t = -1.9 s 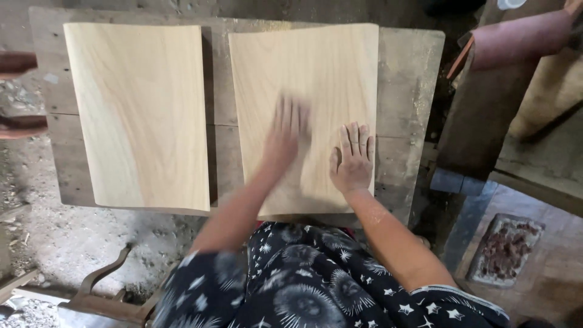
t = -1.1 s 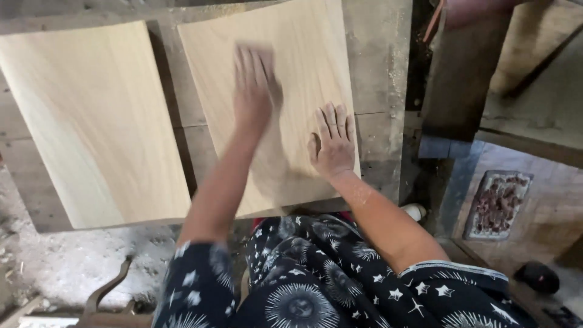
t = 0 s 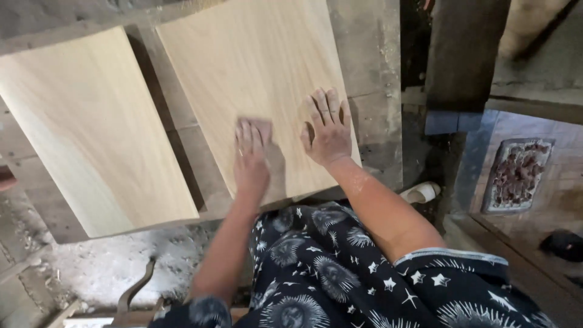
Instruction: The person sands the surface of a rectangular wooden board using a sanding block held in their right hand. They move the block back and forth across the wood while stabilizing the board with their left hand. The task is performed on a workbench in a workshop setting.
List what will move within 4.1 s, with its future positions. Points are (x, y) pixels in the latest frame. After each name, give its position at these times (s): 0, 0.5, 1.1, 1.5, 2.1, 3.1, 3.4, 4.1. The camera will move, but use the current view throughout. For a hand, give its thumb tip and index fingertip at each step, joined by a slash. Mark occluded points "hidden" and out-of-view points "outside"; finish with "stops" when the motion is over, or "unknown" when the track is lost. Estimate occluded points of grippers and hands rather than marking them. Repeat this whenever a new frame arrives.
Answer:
small reddish-brown sanding pad: (255, 132) (237, 77) (226, 41) (279, 162) (219, 31) (238, 130) (213, 106) (191, 82)
left hand: (250, 152)/(252, 125) (241, 102)/(237, 70) (231, 73)/(225, 35) (278, 171)/(276, 146) (230, 58)/(228, 30) (248, 135)/(245, 114) (233, 119)/(222, 90) (207, 100)/(199, 66)

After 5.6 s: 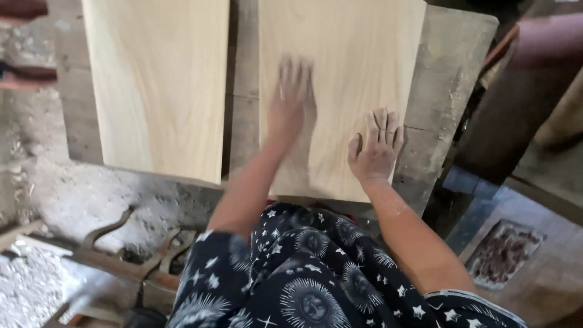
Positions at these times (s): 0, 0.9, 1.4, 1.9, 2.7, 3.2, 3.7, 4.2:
small reddish-brown sanding pad: (296, 74) (305, 143) (310, 36) (306, 41) (326, 38) (326, 62) (319, 146) (331, 19)
left hand: (300, 92)/(307, 66) (314, 156)/(318, 130) (319, 59)/(319, 31) (318, 59)/(315, 36) (323, 58)/(340, 40) (321, 82)/(332, 66) (314, 158)/(331, 137) (330, 44)/(336, 16)

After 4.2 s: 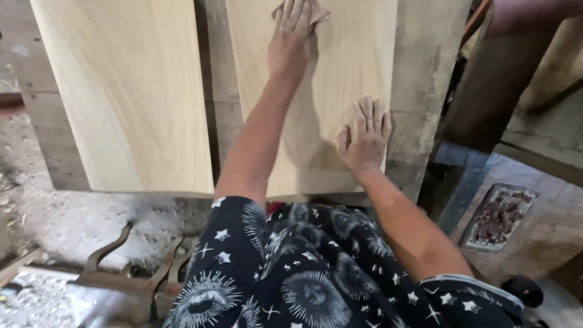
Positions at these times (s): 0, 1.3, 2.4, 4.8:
small reddish-brown sanding pad: (301, 14) (302, 33) (308, 123) (338, 122)
left hand: (303, 39)/(306, 10) (308, 47)/(308, 34) (305, 138)/(309, 120) (286, 114)/(271, 89)
right hand: (344, 128)/(356, 101) (347, 128)/(354, 105) (316, 137)/(306, 112) (326, 128)/(326, 109)

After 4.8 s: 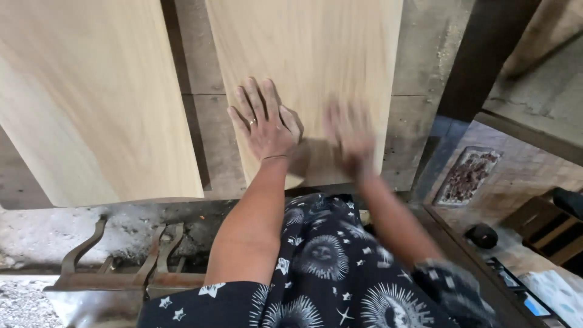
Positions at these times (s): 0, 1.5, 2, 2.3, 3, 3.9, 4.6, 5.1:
small reddish-brown sanding pad: (346, 118) hidden (370, 35) (369, 28) (366, 11) (320, 29) (336, 105) (345, 150)

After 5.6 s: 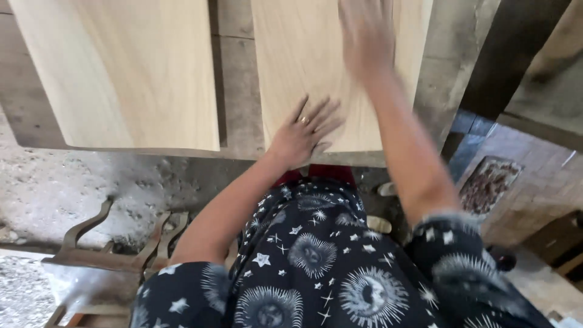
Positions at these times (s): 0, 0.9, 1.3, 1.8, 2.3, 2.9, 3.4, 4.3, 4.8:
small reddish-brown sanding pad: (367, 33) outside (320, 41) (306, 110) outside outside outside (286, 86) (294, 26)
left hand: (332, 141)/(346, 115) outside (270, 50)/(255, 20) (264, 106)/(262, 79) (286, 106)/(254, 79) (285, 105)/(254, 79) (277, 101)/(252, 78) (261, 106)/(251, 76) (269, 101)/(252, 77)

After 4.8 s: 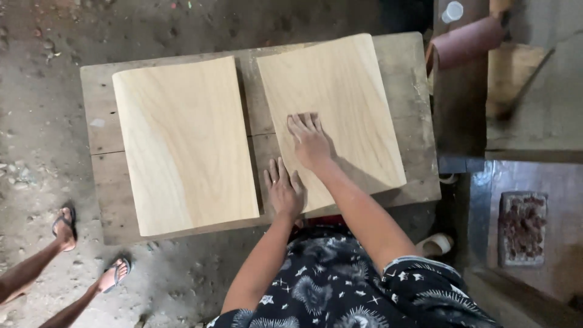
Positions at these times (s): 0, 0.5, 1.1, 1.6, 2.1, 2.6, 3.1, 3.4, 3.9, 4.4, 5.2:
small reddish-brown sanding pad: (304, 124) (308, 108) (342, 184) (324, 93) (364, 169) (334, 95) (337, 85) (351, 127) (347, 92) (362, 140) (370, 167)
left hand: (296, 174)/(281, 162) (303, 173)/(281, 160) (309, 176)/(303, 152) (309, 162)/(293, 145) (322, 149)/(313, 130) stops
right hand: (298, 140)/(291, 124) (303, 118)/(296, 107) (335, 196)/(328, 181) (316, 108)/(312, 92) (359, 181)/(349, 164) (333, 112)/(324, 100) (332, 98)/(325, 83) (343, 139)/(337, 124) (341, 108)/(337, 90) (356, 153)/(350, 138) (354, 176)/(349, 160)

